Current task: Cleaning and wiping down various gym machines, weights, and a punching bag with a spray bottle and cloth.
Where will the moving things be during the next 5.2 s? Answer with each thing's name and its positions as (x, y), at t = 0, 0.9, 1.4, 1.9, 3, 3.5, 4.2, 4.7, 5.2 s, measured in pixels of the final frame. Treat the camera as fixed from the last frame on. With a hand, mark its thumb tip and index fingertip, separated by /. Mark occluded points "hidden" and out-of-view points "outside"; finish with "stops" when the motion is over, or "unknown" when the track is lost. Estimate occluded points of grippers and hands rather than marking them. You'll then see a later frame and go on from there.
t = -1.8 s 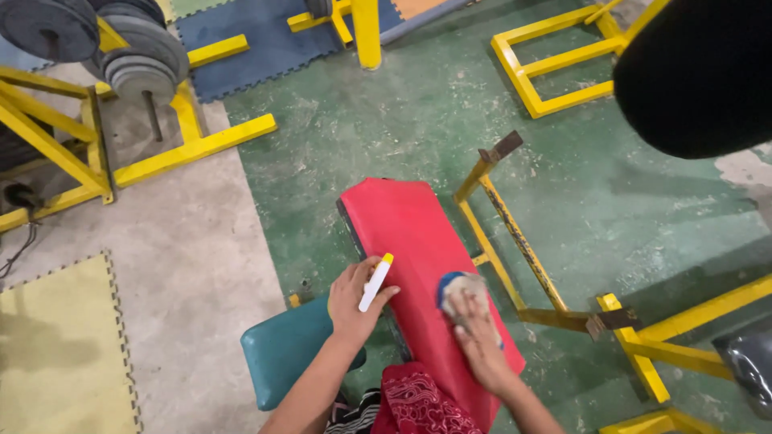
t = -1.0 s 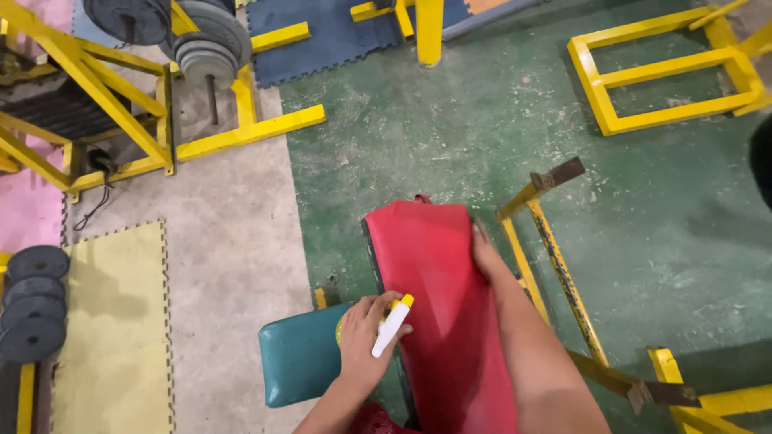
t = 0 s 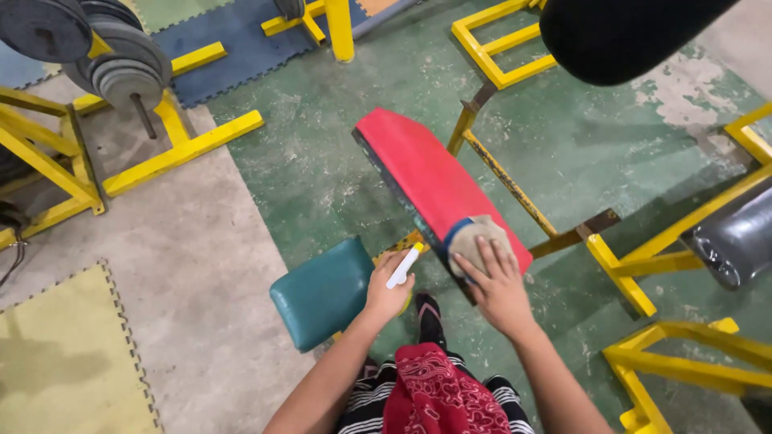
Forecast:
yellow spray bottle with white trigger head: (402, 270) (325, 318) (269, 354) (247, 333) (226, 315) (218, 308) (217, 306) (211, 304) (213, 298)
beige and blue cleaning cloth: (476, 242) (413, 239) (322, 327) (329, 303) (355, 219) (319, 230) (318, 261) (353, 278) (337, 283)
left hand: (411, 277)/(409, 252) (330, 321)/(326, 287) (278, 353)/(289, 331) (250, 339)/(258, 318) (236, 314)/(239, 294) (229, 305)/(238, 286) (226, 306)/(236, 287) (219, 305)/(231, 286) (221, 300)/(232, 281)
right hand: (469, 284)/(457, 255) (398, 270)/(389, 243) (341, 311)/(327, 309) (342, 280)/(328, 287) (329, 230)/(340, 209) (298, 254)/(293, 233) (292, 280)/(301, 255) (327, 295)/(340, 274) (314, 299)/(332, 276)

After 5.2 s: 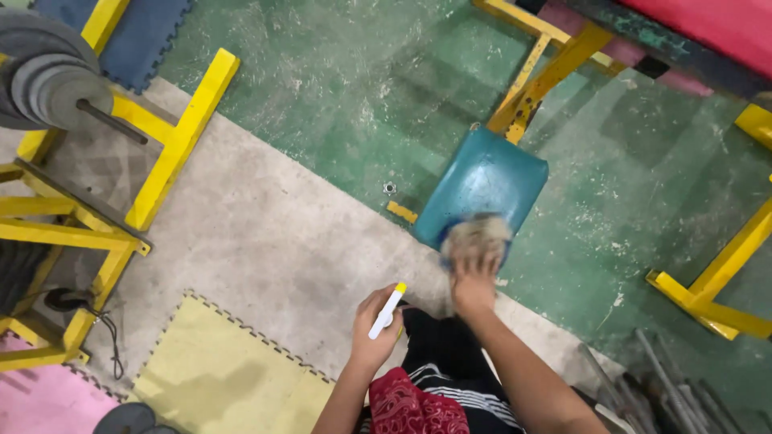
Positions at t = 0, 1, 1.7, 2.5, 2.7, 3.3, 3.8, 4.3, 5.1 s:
yellow spray bottle with white trigger head: (387, 312) (392, 314) (423, 286) (400, 210) (399, 168) (635, 10) outside outside outside
beige and blue cleaning cloth: (475, 241) (401, 284) (443, 236) (448, 163) (450, 108) outside outside outside outside
left hand: (396, 311)/(396, 286) (398, 320)/(398, 292) (428, 295)/(438, 277) (410, 214)/(424, 197) (408, 177)/(423, 150) (631, 25)/outside outside outside outside
right hand: (457, 267)/(466, 236) (409, 282)/(402, 275) (471, 249)/(456, 238) (482, 166)/(451, 164) (490, 104)/(451, 107) outside outside outside outside

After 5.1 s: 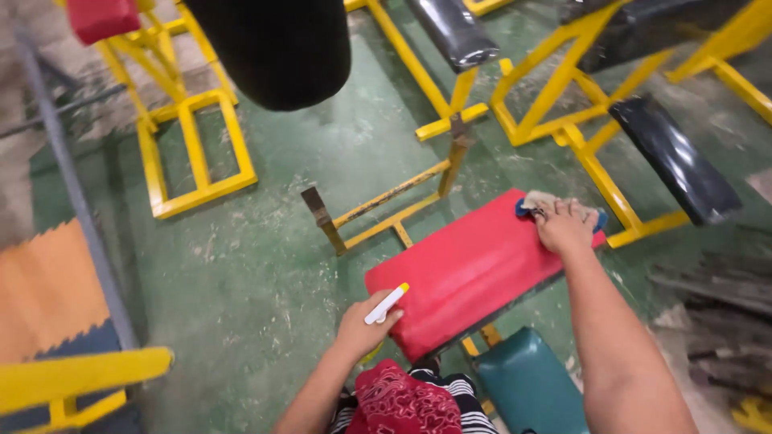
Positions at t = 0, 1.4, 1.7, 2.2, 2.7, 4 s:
yellow spray bottle with white trigger head: (384, 310) (397, 304) (396, 303) (388, 289) (356, 286) outside
beige and blue cleaning cloth: (557, 210) (458, 230) (442, 259) (453, 244) (374, 247) outside
left hand: (400, 311)/(394, 291) (421, 303)/(415, 290) (409, 298)/(406, 282) (405, 293)/(401, 270) (366, 292)/(361, 261) outside
right hand: (534, 216)/(538, 197) (438, 245)/(439, 243) (437, 288)/(428, 273) (437, 265)/(447, 259) (389, 246)/(373, 249) outside

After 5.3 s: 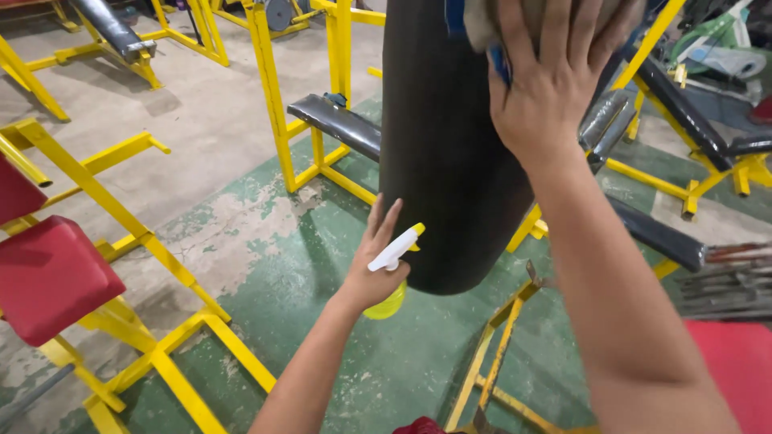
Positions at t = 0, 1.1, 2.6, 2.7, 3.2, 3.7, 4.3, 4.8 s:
yellow spray bottle with white trigger head: (391, 265) (392, 317) (377, 309) (384, 307) (410, 333) (392, 300) (374, 333) (319, 335)
beige and blue cleaning cloth: (537, 24) (545, 90) (517, 238) (554, 194) (653, 235) (496, 284) (429, 226) (413, 300)
left hand: (401, 264)/(399, 202) (401, 328)/(431, 273) (387, 313)/(397, 255) (392, 308)/(394, 244) (419, 339)/(431, 270) (401, 301)/(402, 237) (384, 334)/(396, 283) (328, 337)/(345, 319)
right hand: (494, 82)/(489, 1) (479, 122)/(497, 54) (483, 268)/(484, 224) (487, 224)/(511, 181) (600, 242)/(635, 220) (459, 303)/(461, 261) (408, 260)/(411, 217) (394, 318)/(404, 310)

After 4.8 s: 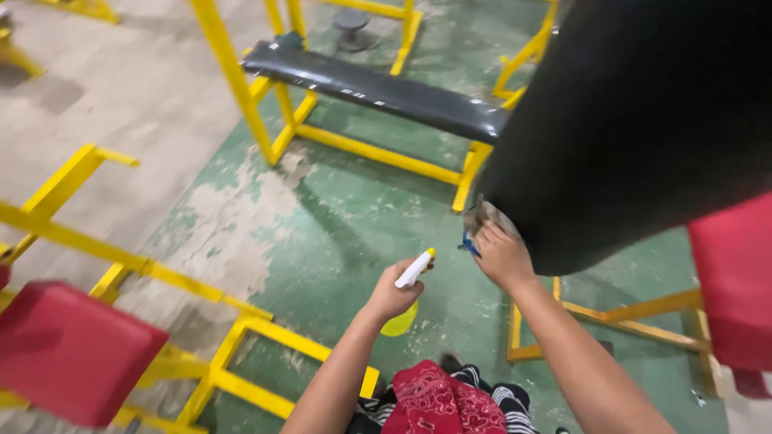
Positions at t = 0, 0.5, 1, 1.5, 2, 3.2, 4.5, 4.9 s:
yellow spray bottle with white trigger head: (408, 285) (359, 274) (375, 199) (364, 165) (324, 125) (407, 71) (400, 81) (361, 92)
beige and blue cleaning cloth: (485, 224) (387, 242) (398, 193) (393, 161) (350, 124) (482, 130) (430, 130) (496, 139)
left hand: (418, 284)/(428, 262) (369, 269)/(370, 257) (378, 199)/(379, 198) (371, 167)/(375, 160) (329, 127)/(335, 119) (411, 73)/(410, 66) (405, 83)/(403, 75) (364, 95)/(362, 86)
right hand: (471, 247)/(476, 236) (400, 221)/(384, 230) (414, 178)/(399, 182) (410, 152)/(395, 151) (365, 116)/(353, 115) (462, 131)/(472, 128) (429, 139)/(425, 136) (476, 144)/(486, 139)

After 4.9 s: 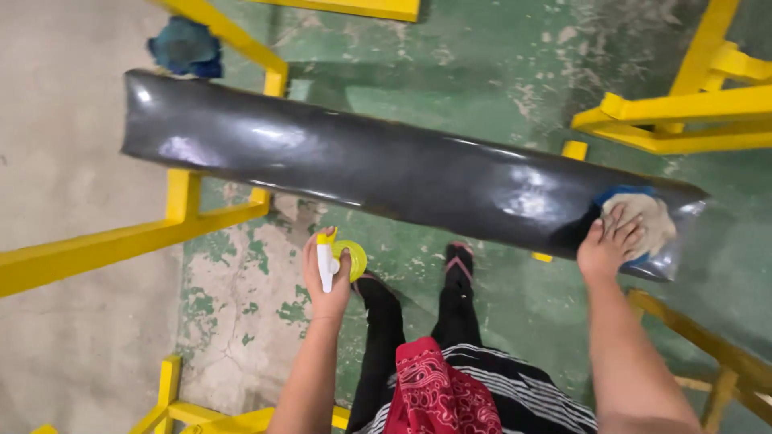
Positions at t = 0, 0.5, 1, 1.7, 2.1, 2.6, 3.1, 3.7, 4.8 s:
yellow spray bottle with white trigger head: (335, 259) (268, 292) (227, 265) (229, 243) (233, 259) (240, 272) (256, 289) (217, 267) (189, 308)
beige and blue cleaning cloth: (636, 222) (368, 174) (459, 171) (284, 155) (187, 137) (252, 174) (367, 150) (231, 163) (91, 220)
left hand: (344, 254)/(331, 232) (279, 287)/(265, 264) (239, 258)/(221, 237) (240, 234)/(219, 219) (242, 247)/(218, 239) (249, 261)/(225, 250) (265, 279)/(241, 268) (225, 256)/(202, 246) (195, 304)/(167, 286)
right hand: (586, 222)/(610, 201) (341, 199)/(356, 168) (433, 183)/(448, 153) (293, 194)/(267, 172) (205, 174)/(181, 162) (285, 202)/(256, 201) (380, 186)/(350, 171) (260, 184)/(234, 188) (68, 202)/(59, 210)

